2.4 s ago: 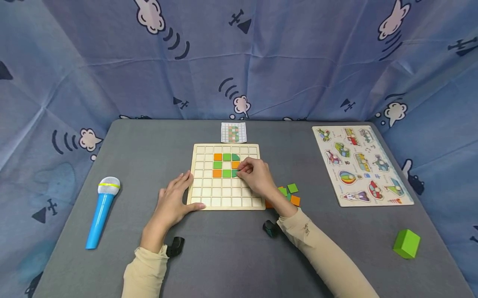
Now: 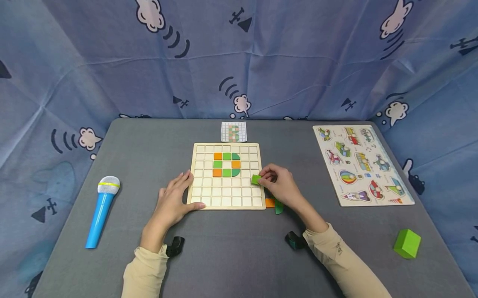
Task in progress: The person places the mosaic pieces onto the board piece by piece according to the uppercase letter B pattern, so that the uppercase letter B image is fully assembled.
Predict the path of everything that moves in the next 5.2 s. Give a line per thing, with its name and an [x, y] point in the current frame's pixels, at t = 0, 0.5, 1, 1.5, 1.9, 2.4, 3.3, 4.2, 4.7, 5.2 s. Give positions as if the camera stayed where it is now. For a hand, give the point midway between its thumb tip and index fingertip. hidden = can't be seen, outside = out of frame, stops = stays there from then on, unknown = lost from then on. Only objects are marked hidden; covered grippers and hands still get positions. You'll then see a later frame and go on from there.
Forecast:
green square tile: [256, 180] [230, 178] [218, 181] stops
orange square tile: [280, 191] [280, 191] [280, 191] [280, 191] [280, 191] [280, 191] [280, 192] [255, 180] [232, 181] [226, 181]
right hand: [266, 178] [241, 177] [228, 179] [228, 179] [236, 179] [264, 181] [283, 198] [259, 180] [240, 180] [233, 180]

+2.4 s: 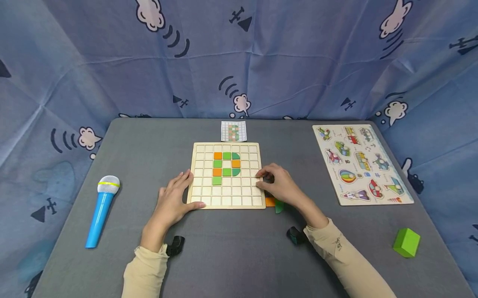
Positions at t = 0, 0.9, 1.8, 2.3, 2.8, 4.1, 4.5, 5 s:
orange square tile: [280, 191] [280, 191] [255, 180] [232, 181] [226, 181] stops
right hand: [264, 180] [283, 197] [259, 179] [239, 180] [233, 179] [270, 181] [289, 184] [299, 192]

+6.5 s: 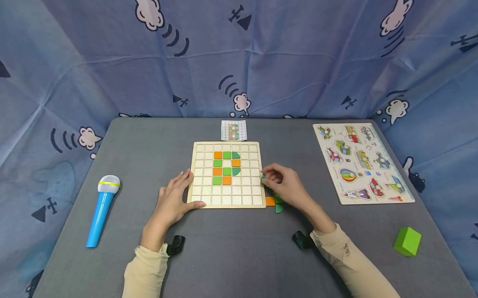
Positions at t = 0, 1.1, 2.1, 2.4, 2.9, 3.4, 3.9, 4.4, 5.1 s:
teal quarter-circle tile: [264, 178] [235, 180] stops
orange square tile: [270, 201] [270, 201] [270, 201] [270, 201] [270, 201] [265, 193] [240, 191] [222, 191] [218, 190]
right hand: [270, 179] [248, 182] [272, 184] [281, 189] [279, 203] [273, 194] [249, 192] [231, 193] [226, 192]

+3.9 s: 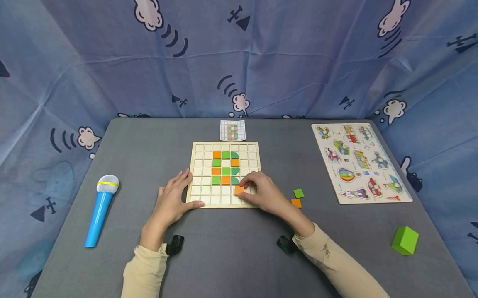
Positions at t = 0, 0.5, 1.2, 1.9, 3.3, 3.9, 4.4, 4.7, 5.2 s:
orange square tile: [239, 190] [221, 191] [217, 190] stops
green square tile: [299, 193] [299, 193] [299, 193] [299, 193] [298, 192] [294, 190] [277, 184] [270, 176] [242, 187]
right hand: [247, 192] [230, 193] [225, 192] [226, 191] [299, 190] [301, 190] [284, 184] [276, 177] [252, 185]

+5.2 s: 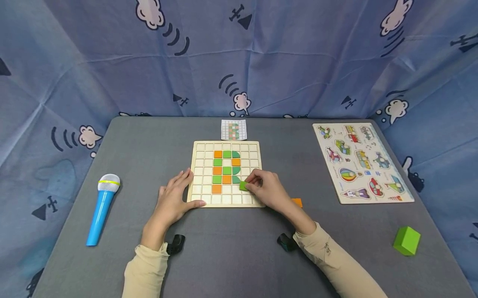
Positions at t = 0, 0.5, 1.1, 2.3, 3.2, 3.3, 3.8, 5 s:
teal quarter-circle tile: hidden hidden hidden [279, 206] [255, 190] [252, 191] [240, 199] [236, 198]
right hand: [253, 184] [246, 187] [253, 189] [285, 206] [261, 189] [256, 190] [246, 197] [281, 199]

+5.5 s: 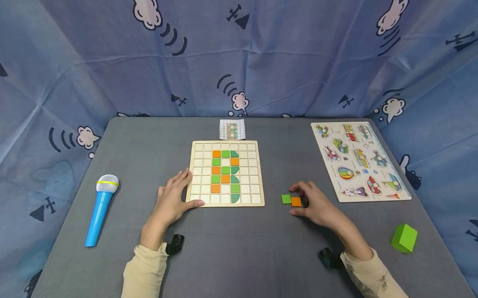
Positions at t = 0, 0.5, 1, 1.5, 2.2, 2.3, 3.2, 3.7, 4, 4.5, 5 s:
orange square tile: [296, 201] [286, 200] [279, 198] [260, 191] [228, 198] [226, 198] [226, 199] [226, 199] [226, 199] [226, 199] hidden
green square tile: [286, 199] [276, 199] [270, 198] [269, 197] [269, 196] [269, 196] [271, 196] [272, 196] [269, 193] [248, 192] [227, 198]
right hand: [296, 202] [288, 201] [282, 198] [265, 193] [234, 200] [233, 200] [245, 199] [278, 196] [276, 194] [254, 194] [233, 200]

